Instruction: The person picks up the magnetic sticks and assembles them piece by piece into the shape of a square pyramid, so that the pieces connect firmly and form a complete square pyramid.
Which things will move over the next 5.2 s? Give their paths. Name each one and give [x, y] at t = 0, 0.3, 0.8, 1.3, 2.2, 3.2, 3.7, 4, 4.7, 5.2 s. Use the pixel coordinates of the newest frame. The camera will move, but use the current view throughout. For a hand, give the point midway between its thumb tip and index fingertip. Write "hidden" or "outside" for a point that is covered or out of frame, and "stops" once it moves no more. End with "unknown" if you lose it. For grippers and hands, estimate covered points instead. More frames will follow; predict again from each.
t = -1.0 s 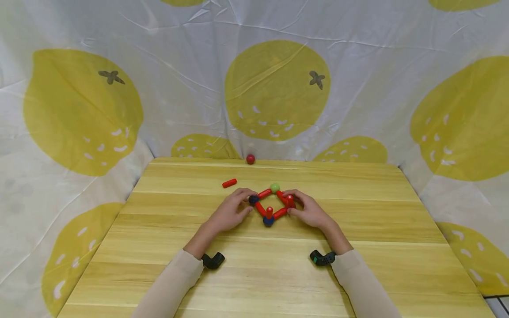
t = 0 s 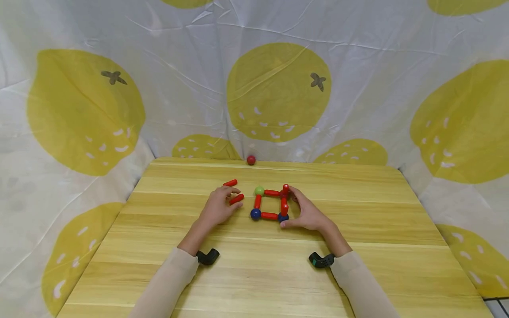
red magnetic stick: [236, 200] [236, 199] [249, 197] [259, 208] [272, 214] [284, 207] stops
red magnetic stick: [230, 184] [230, 184] [230, 184] [230, 184] [230, 184] [230, 184] [230, 184] [232, 186] [256, 203] [257, 204]
left hand: [237, 199] [234, 198] [245, 199] [255, 209] [248, 207] [232, 186] [226, 183] [229, 186] [251, 205] [250, 205]

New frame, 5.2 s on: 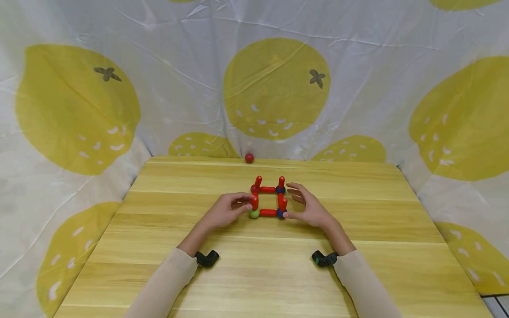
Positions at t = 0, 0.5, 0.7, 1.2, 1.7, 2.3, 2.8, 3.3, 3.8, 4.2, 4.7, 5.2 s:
red magnetic ball: [249, 158] [249, 158] [249, 158] [249, 158] [249, 158] [249, 158] [249, 158] [249, 158] [249, 158] [249, 158] [244, 165] [245, 171]
left hand: [248, 204] [249, 204] [251, 203] [255, 200] [254, 199] [251, 190] [254, 195] [255, 196] [245, 172] [247, 163] [243, 167] [243, 171]
right hand: [281, 199] [280, 205] [278, 204] [272, 200] [272, 201] [273, 192] [270, 199] stops

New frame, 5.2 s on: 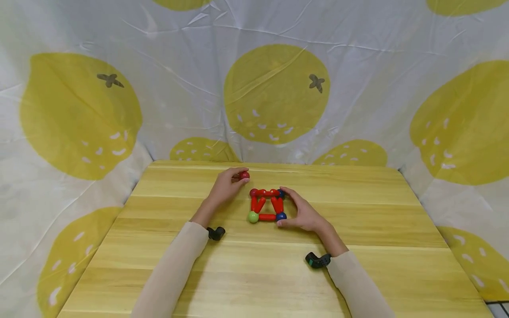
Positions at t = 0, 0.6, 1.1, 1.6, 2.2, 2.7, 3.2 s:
red magnetic ball: [245, 176] [266, 191] [267, 194] stops
left hand: [243, 175] [262, 193] [264, 196] [263, 196] [265, 198] [264, 196] [263, 201]

